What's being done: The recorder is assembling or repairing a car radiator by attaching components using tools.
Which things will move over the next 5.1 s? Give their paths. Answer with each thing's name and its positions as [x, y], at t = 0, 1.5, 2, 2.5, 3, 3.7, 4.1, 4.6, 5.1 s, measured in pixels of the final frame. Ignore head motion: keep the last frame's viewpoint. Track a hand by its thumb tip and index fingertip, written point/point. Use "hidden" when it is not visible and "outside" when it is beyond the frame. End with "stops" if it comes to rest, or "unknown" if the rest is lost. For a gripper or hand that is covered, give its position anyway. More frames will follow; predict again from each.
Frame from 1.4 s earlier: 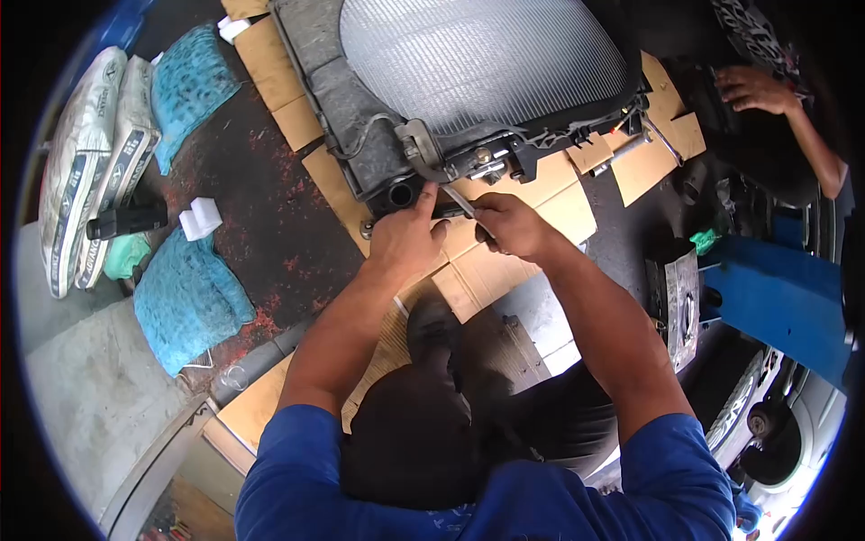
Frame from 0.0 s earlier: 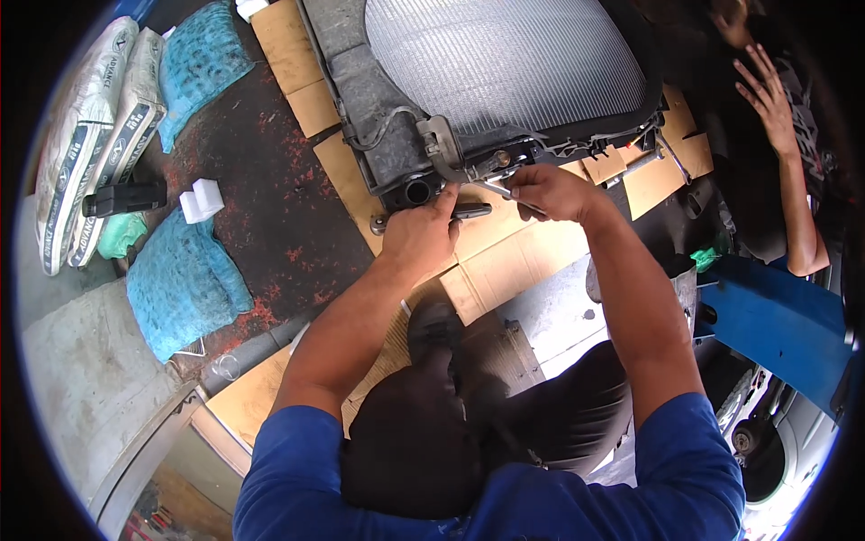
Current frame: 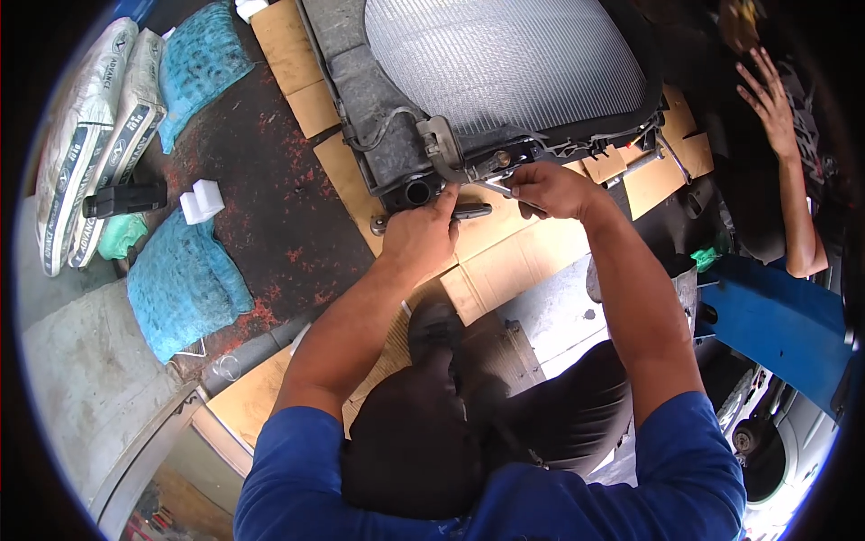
silver ring wrench: [511, 195] [494, 204] [493, 207] [502, 207] [456, 226] [483, 219] [478, 219] [501, 202] [487, 213]
right hand: [508, 195]/[507, 201] [498, 206]/[496, 217] [501, 208]/[495, 218] [503, 209]/[497, 218] [457, 231]/[447, 231] [486, 224]/[474, 230] [482, 222]/[473, 228] [501, 202]/[496, 213] [493, 218]/[484, 227]

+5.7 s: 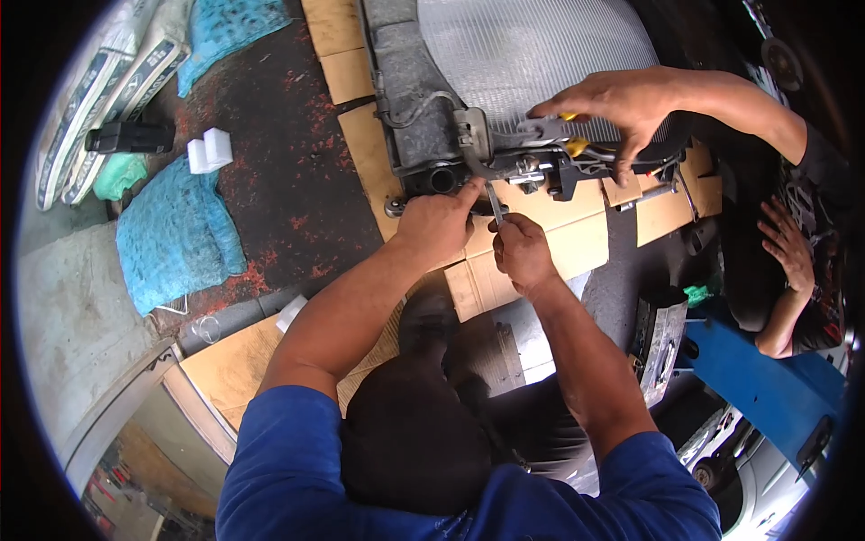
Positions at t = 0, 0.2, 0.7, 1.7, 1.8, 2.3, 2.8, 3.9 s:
silver ring wrench: [497, 215] [504, 218] [472, 229] [352, 73] [362, 66] [354, 133] [358, 61] [361, 67]
left hand: [463, 222]/[471, 177] [472, 224]/[481, 180] [432, 190]/[424, 167] [367, 89]/[370, 105] [372, 91]/[374, 107] [364, 120]/[359, 118] [368, 90]/[361, 97] [374, 90]/[369, 97]
right hand: [500, 225]/[490, 230] [509, 223]/[500, 228] [504, 224]/[483, 230] [513, 214]/[517, 203] [513, 214]/[518, 203] [515, 213]/[518, 202] [479, 213]/[487, 188] [407, 130]/[398, 73]

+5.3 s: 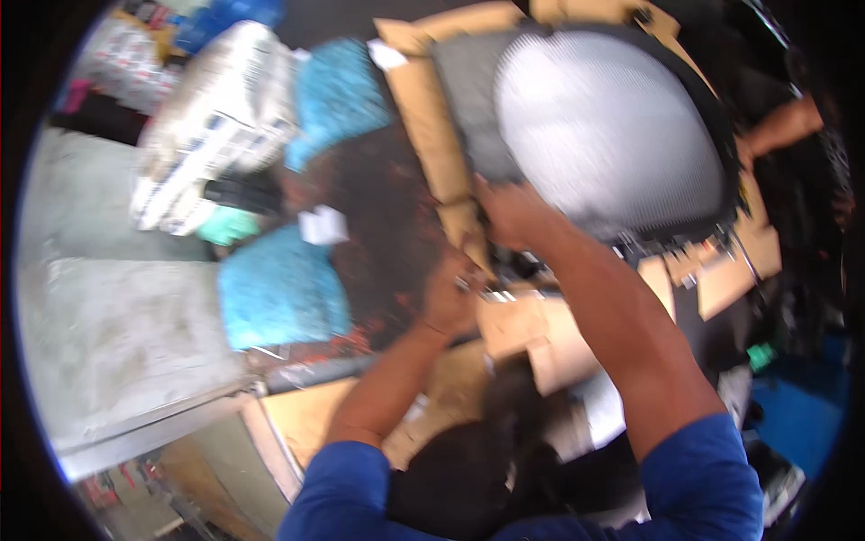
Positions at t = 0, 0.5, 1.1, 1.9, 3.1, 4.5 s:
silver ring wrench: [465, 280] [479, 259] [450, 185] [460, 233] [456, 189] [459, 215]
left hand: [479, 266]/[480, 245] [487, 246]/[485, 237] [462, 177]/[467, 188] [470, 213]/[468, 218] [470, 179]/[477, 195] [477, 207]/[471, 216]

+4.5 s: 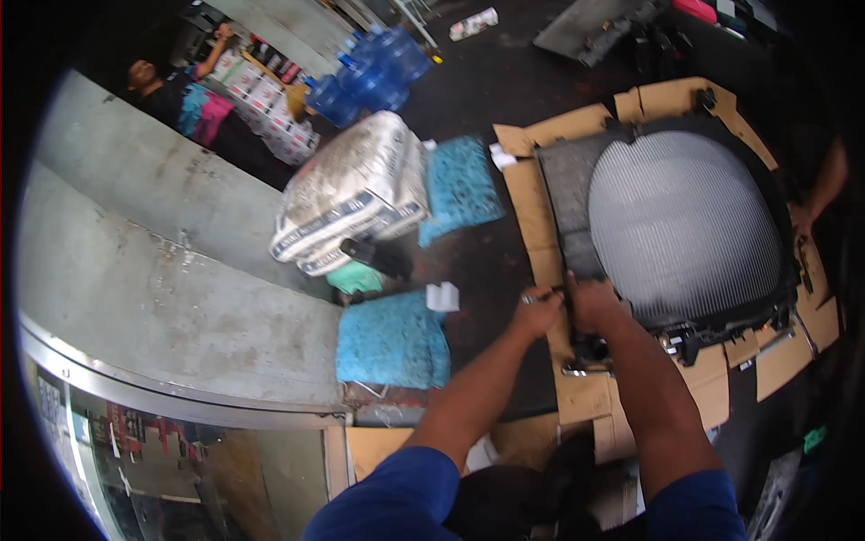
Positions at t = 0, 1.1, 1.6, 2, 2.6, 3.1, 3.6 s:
silver ring wrench: [541, 298] [539, 314] [534, 262] [541, 271] [533, 280] [534, 295] [535, 307]
left hand: [555, 292]/[550, 299] [559, 292]/[555, 303] [554, 249]/[554, 276] [553, 258]/[555, 281] [553, 267]/[553, 285] [557, 283]/[553, 302] [559, 293]/[550, 308]

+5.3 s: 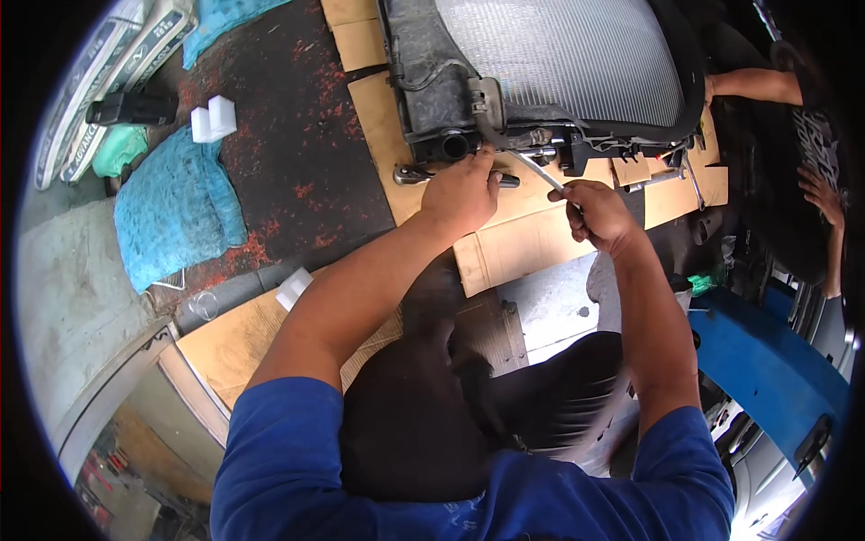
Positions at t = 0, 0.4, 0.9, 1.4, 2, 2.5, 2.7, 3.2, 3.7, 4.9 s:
silver ring wrench: [551, 183] [530, 181] [522, 181] [517, 184] [526, 189] [544, 157] [540, 151] [535, 158] [583, 150] [559, 287]
small metal pipe fitting: [538, 153] [538, 153] [538, 153] [538, 153] [538, 153] [525, 165] [521, 170] [506, 166] [539, 168] [533, 161]
left hand: [496, 176]/[484, 146] [471, 181]/[480, 150] [472, 184]/[477, 153] [475, 184]/[476, 153] [474, 191]/[472, 149] [513, 171]/[516, 173] [518, 164]/[521, 172] [504, 169]/[493, 163] [537, 174]/[541, 145] [539, 142]/[539, 131]
right hand: [567, 194]/[552, 203] [532, 188]/[524, 202] [522, 191]/[515, 208] [513, 195]/[505, 212] [513, 197]/[506, 210] [529, 180]/[539, 154] [519, 168]/[539, 150] [519, 183]/[535, 178] [554, 157]/[547, 156] [540, 292]/[543, 291]

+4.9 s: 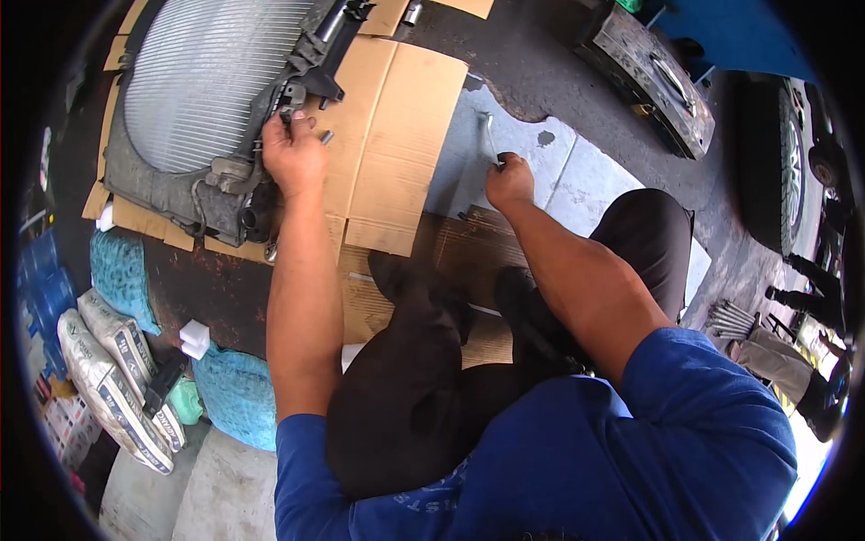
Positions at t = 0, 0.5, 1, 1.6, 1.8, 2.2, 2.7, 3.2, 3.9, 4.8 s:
silver ring wrench: [492, 149] [480, 170] stops
small metal pipe fitting: [311, 131] [309, 135] [305, 136] [308, 133] [302, 139] [308, 123] [310, 102] stops
small dark nut: [461, 215] [461, 212] [455, 199] [466, 202] [446, 126] [312, 97] [316, 79] stops
left hand: [301, 113]/[295, 106] [299, 118]/[294, 112] [301, 122]/[296, 116] [303, 118]/[299, 112] [309, 125]/[302, 118] [320, 124]/[307, 113] [317, 107]/[304, 97] stops
right hand: [494, 165]/[500, 158] [463, 217]/[465, 207] [460, 204]/[459, 194] [462, 209]/[467, 196] [432, 135]/[438, 129] [319, 98]/[314, 90] [315, 79]/[310, 74] [315, 76]/[318, 67] [311, 83]/[308, 72] [308, 83]/[313, 72]

